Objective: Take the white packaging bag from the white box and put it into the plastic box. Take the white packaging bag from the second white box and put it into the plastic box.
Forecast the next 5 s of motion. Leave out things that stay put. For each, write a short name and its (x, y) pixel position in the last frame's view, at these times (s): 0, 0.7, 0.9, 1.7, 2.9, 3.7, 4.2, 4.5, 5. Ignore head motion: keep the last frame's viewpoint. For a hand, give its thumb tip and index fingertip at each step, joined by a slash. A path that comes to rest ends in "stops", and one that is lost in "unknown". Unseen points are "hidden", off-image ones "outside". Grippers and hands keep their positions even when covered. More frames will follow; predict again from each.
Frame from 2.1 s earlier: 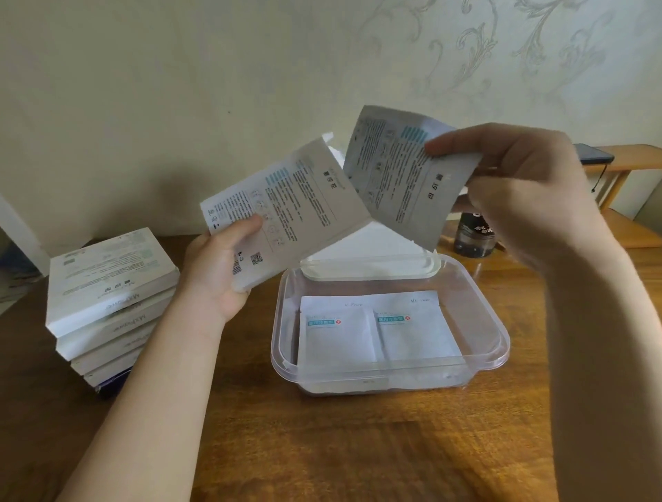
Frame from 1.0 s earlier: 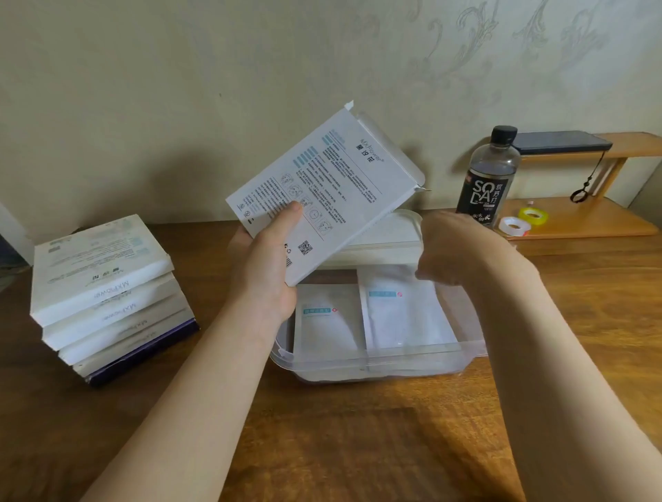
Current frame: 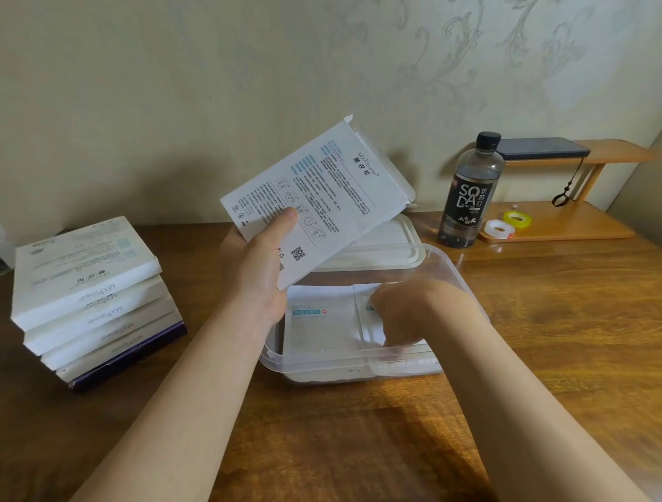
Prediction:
white cardboard box: (316, 203) (322, 190) (389, 204) (657, 301) (608, 322) stops
white cardboard box: (84, 267) (84, 267) (84, 267) (84, 267) (84, 267) (84, 267) (61, 264) (75, 251) (218, 221)
left hand: (296, 214)/(285, 198) (304, 203)/(296, 183) (373, 210)/(371, 195) (641, 316)/(632, 313) (613, 279)/(619, 273) outside (18, 281)/(21, 289) (42, 286)/(19, 274) (231, 225)/(235, 207)
right hand: (389, 333)/(385, 324) (440, 278)/(416, 249) (579, 219)/(546, 208) outside outside (142, 253)/(136, 267) (141, 248)/(147, 269) (161, 247)/(151, 249) (314, 215)/(292, 198)

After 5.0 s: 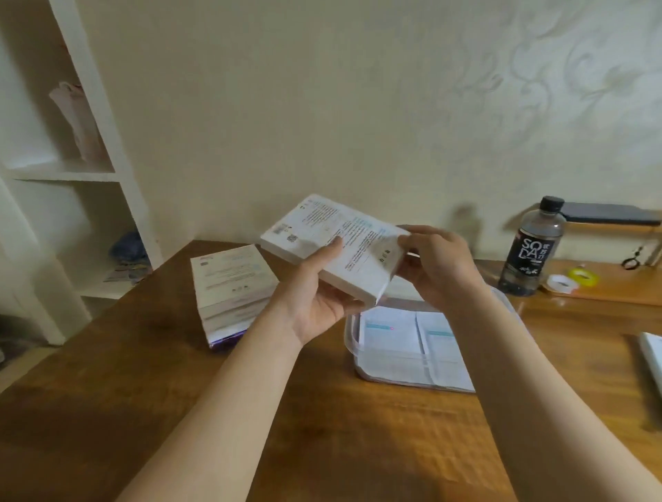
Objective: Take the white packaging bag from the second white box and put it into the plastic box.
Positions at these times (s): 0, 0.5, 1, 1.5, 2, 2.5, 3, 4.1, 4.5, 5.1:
white cardboard box: (335, 244) (400, 238) (393, 246) (395, 244) (393, 237) (385, 237) (372, 239) (378, 239) stops
left hand: (351, 247)/(348, 237) (422, 263)/(422, 230) (416, 269)/(417, 237) (419, 269)/(417, 235) (419, 266)/(417, 233) (409, 256)/(404, 228) (392, 246)/(386, 227) (397, 247)/(389, 225) (395, 246)/(389, 223) (401, 247)/(396, 222)
right hand: (401, 249)/(388, 235) (426, 250)/(437, 243) (434, 267)/(429, 252) (427, 266)/(431, 249) (425, 260)/(436, 274) (438, 255)/(436, 264) (444, 247)/(437, 248) (433, 251)/(423, 255) (432, 254)/(437, 226) (433, 269)/(435, 228)

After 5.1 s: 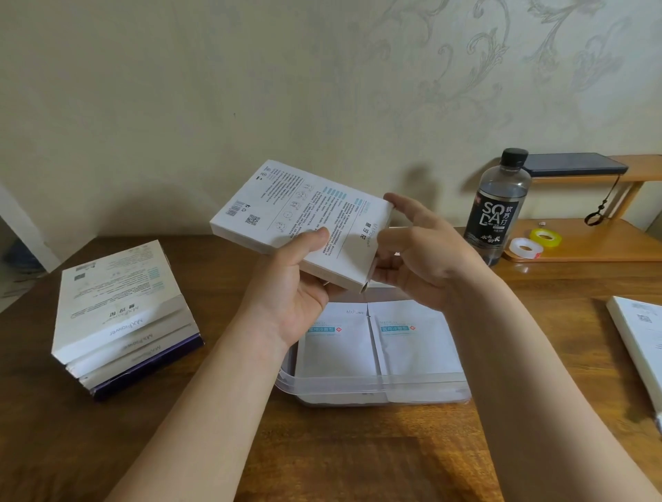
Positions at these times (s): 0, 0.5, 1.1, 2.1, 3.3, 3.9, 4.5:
left hand: (331, 232)/(323, 197) (317, 227)/(314, 207) (308, 220)/(325, 214) (317, 229)/(321, 214) (328, 237)/(322, 198) (332, 235)/(325, 197) (312, 227)/(303, 206)
right hand: (376, 255)/(378, 200) (368, 233)/(366, 217) (370, 230)/(377, 193) (362, 238)/(385, 196) (368, 236)/(360, 231) (359, 236)/(361, 234) (365, 219)/(378, 215)

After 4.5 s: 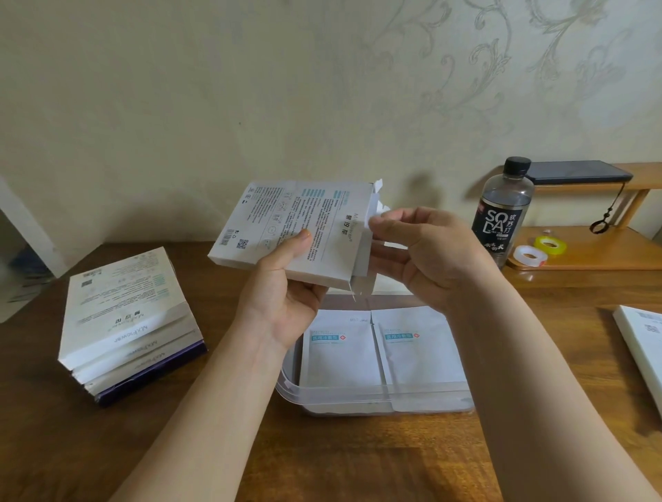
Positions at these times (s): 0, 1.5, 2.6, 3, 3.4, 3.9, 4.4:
white cardboard box: (297, 229) (286, 231) (272, 235) (274, 233) (276, 232) (281, 232) (283, 232)
white packaging bag with teal label: hidden (379, 232) (341, 342) (339, 352) (340, 353) (340, 360) (342, 359)
left hand: (315, 236)/(306, 214) (291, 233)/(296, 229) (289, 234)/(279, 224) (293, 234)/(280, 223) (297, 235)/(283, 221) (302, 235)/(289, 216) (302, 235)/(292, 217)
right hand: (368, 227)/(380, 224) (401, 226)/(395, 203) (354, 316)/(355, 308) (375, 353)/(377, 342) (340, 376)/(330, 306) (349, 404)/(322, 324) (342, 392)/(322, 324)

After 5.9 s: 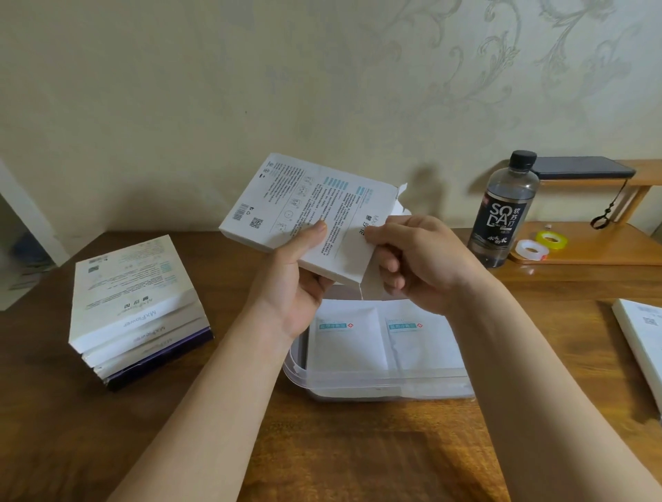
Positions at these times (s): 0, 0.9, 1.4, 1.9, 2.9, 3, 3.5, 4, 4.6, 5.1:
white cardboard box: (312, 216) (301, 215) (309, 217) (302, 219) (283, 223) (284, 224) (287, 226) stops
white packaging bag with teal label: hidden (376, 221) (380, 226) (382, 219) (409, 293) (415, 304) (432, 336) (423, 346) stops
left hand: (332, 229)/(327, 204) (313, 217)/(312, 203) (320, 217)/(322, 207) (316, 217)/(315, 210) (308, 224)/(298, 211) (310, 226)/(298, 213) stops
right hand: (365, 235)/(381, 249) (381, 197)/(387, 225) (381, 204)/(390, 217) (392, 206)/(395, 211) (418, 225)/(417, 251) (426, 260)/(422, 268) (436, 311)/(437, 300) (381, 367)/(407, 333) (409, 386)/(383, 315) (409, 369)/(388, 308)

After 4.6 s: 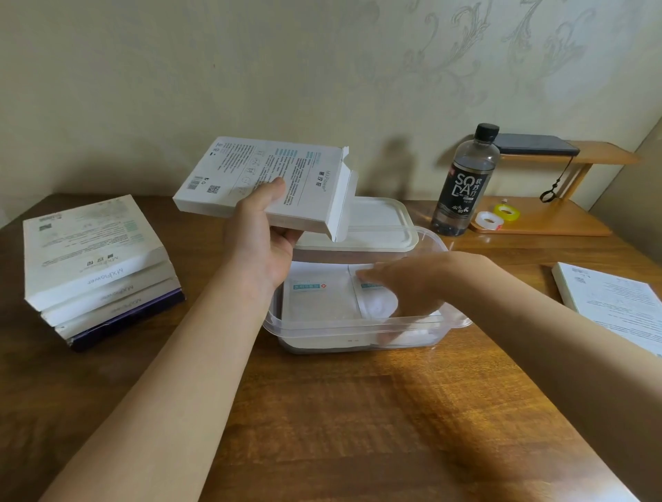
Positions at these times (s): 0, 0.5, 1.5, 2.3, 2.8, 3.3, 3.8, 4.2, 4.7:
white cardboard box: (265, 182) (266, 182) (267, 181) (268, 181) (268, 180) (272, 181) (291, 176) (296, 167) (269, 175)
left hand: (289, 186)/(273, 170) (289, 184)/(273, 169) (291, 184)/(275, 167) (292, 185)/(277, 167) (293, 183)/(278, 166) (294, 182)/(284, 163) (305, 182)/(306, 161) (316, 173)/(312, 151) (291, 179)/(278, 162)
right hand: (378, 337)/(355, 277) (378, 322)/(359, 270) (417, 318)/(375, 276) (373, 330)/(344, 275) (393, 334)/(366, 278) (367, 215)/(367, 217) (354, 186)/(351, 197) (347, 183)/(378, 199) (366, 160)/(391, 185)

